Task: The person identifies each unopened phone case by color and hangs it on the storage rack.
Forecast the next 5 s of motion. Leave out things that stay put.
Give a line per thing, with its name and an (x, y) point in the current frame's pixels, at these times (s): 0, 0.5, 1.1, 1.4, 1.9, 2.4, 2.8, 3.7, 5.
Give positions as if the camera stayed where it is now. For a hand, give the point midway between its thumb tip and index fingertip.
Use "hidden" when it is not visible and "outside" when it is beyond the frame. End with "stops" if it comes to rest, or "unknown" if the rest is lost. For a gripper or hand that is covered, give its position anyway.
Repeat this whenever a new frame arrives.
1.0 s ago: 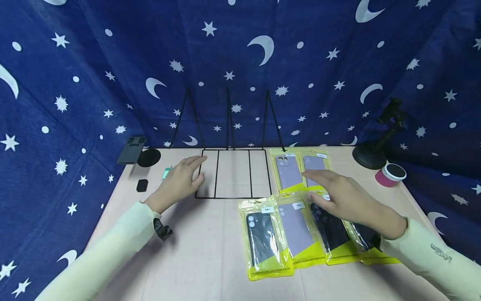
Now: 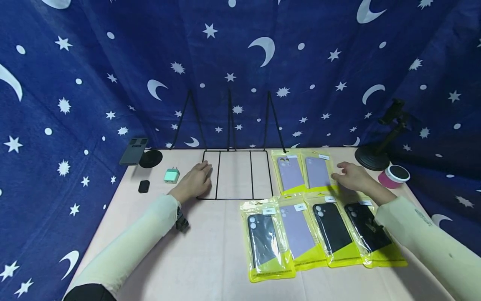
purple phone case in yellow pouch: (318, 172) (318, 172) (318, 172) (318, 172) (318, 171) (317, 171) (317, 170) (318, 169) (326, 162)
right hand: (343, 171) (343, 172) (331, 176) (328, 178) (328, 176) (324, 175) (327, 174) (329, 168) (345, 159)

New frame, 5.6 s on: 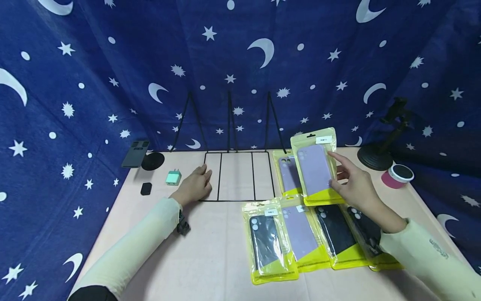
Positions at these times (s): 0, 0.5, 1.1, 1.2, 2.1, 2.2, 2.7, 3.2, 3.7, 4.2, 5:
purple phone case in yellow pouch: (317, 168) (289, 186) (260, 194) (256, 194) (244, 184) (244, 184) (241, 172) (242, 160) (239, 147) (236, 143) (231, 140)
right hand: (337, 168) (308, 187) (284, 199) (281, 199) (268, 187) (268, 186) (264, 176) (263, 161) (260, 147) (256, 142) (253, 147)

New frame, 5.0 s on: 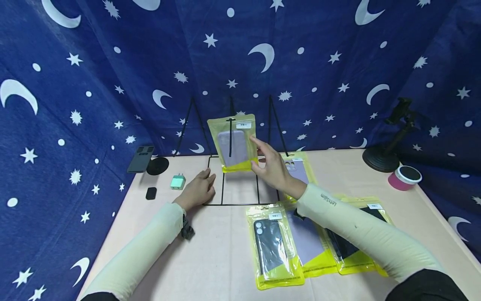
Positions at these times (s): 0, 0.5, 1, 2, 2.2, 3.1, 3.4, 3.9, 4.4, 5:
black phone case in yellow pouch: (377, 224) (377, 224) (377, 224) (377, 224) (377, 224) (380, 234) (381, 235) (384, 236) (383, 234) (375, 230)
right hand: (256, 150) (264, 152) (310, 166) (389, 224) (388, 233) (387, 235) (391, 235) (392, 235) (391, 232) (394, 227)

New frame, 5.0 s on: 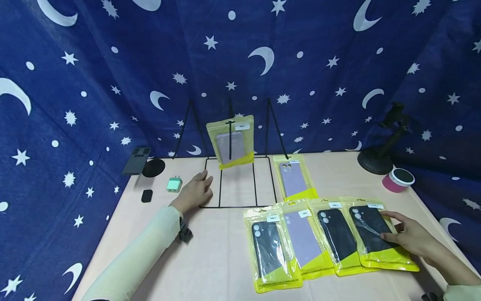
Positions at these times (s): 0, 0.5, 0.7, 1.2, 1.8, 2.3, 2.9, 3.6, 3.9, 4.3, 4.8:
black phone case in yellow pouch: (376, 232) (373, 224) (373, 216) (355, 201) (339, 197) (321, 198) (310, 193) (302, 187) (299, 185) (297, 178) (293, 164)
right hand: (389, 228) (392, 218) (392, 211) (378, 203) (361, 203) (343, 208) (332, 205) (323, 196) (321, 194) (317, 186) (312, 172)

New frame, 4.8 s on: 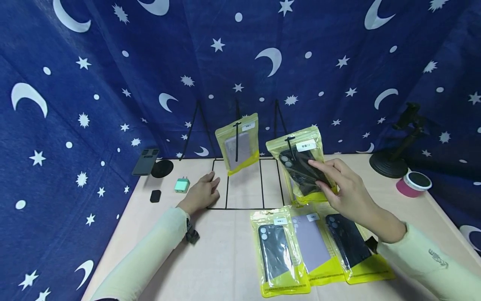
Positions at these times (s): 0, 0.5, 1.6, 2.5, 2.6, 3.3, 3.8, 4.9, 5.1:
black phone case in yellow pouch: (301, 166) (297, 155) (285, 143) (280, 139) stops
right hand: (320, 175) (317, 160) (300, 151) (348, 165) (354, 166) (344, 187) (319, 181) (307, 178) (306, 177)

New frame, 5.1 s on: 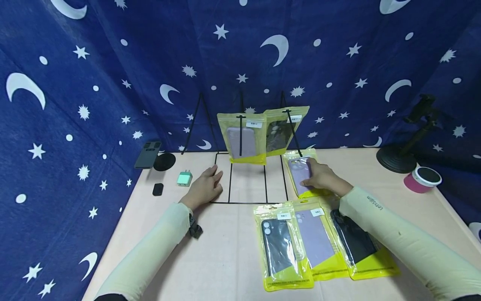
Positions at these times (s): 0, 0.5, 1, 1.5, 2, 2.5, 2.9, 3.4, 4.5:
purple phone case with large camera cutout in yellow pouch: (304, 174) (306, 172) (318, 172) (324, 169) (339, 160) (367, 150) (372, 156) (337, 185) (262, 199)
right hand: (311, 172) (314, 169) (328, 168) (333, 165) (351, 157) (383, 154) (391, 158) (360, 193) (279, 200)

